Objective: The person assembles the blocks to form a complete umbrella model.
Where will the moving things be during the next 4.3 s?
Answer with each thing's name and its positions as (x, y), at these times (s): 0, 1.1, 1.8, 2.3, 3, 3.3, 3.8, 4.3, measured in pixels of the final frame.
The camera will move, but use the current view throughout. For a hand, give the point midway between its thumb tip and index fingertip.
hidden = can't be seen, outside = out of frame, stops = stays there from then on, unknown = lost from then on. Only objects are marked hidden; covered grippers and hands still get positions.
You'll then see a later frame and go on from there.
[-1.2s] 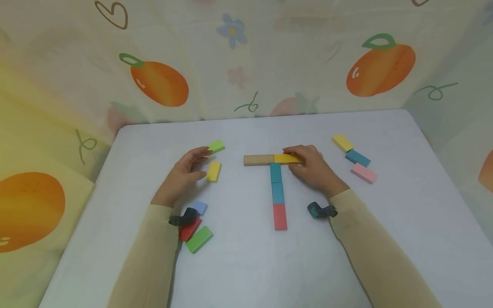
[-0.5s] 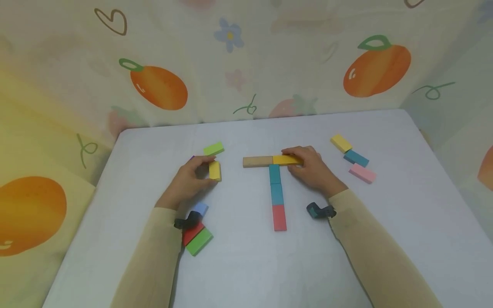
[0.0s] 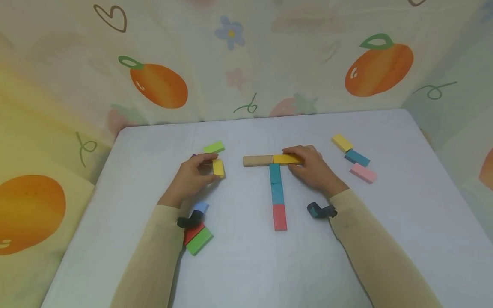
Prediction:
yellow block: (219, 169) (230, 158) (236, 153) stops
left hand: (213, 167) (226, 159) (231, 154) (233, 154) stops

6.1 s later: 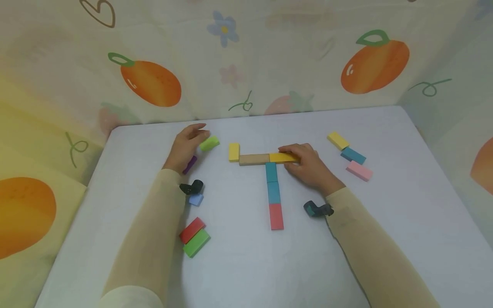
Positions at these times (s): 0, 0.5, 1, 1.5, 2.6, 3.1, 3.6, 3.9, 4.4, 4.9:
light green block: (210, 143) (210, 140) (213, 136) (225, 134) (240, 133) (243, 133) stops
left hand: (203, 130) (207, 140) (209, 136) (219, 134) (236, 132) (239, 133) stops

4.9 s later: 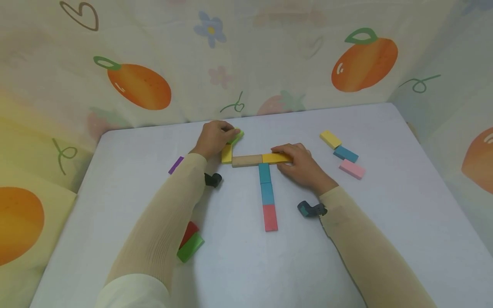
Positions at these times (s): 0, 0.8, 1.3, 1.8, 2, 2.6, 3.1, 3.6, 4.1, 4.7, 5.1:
purple block: (176, 165) (176, 165) (176, 165) (176, 165) (176, 165) (181, 166) (182, 166) (183, 162) (188, 152) (207, 130) (223, 117)
left hand: (232, 132) (206, 110) (173, 120) (151, 140) (157, 147) (177, 159) (180, 164) (180, 161) (185, 151) (202, 129) (220, 118)

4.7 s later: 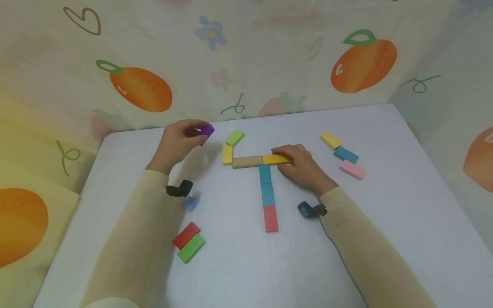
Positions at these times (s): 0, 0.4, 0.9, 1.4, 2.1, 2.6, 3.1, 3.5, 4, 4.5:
purple block: (206, 132) (222, 118) (245, 117) (256, 121) (258, 124) stops
left hand: (203, 131) (220, 120) (243, 116) (254, 122) (254, 124) stops

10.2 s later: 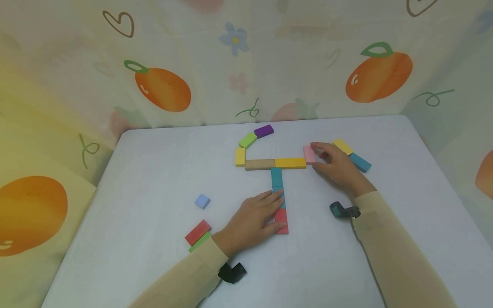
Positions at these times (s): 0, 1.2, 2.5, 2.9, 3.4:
teal blue block: (360, 163) (360, 163) (362, 157) (368, 153) (353, 141)
right hand: (306, 154) (317, 148) (357, 157) (365, 153) (349, 142)

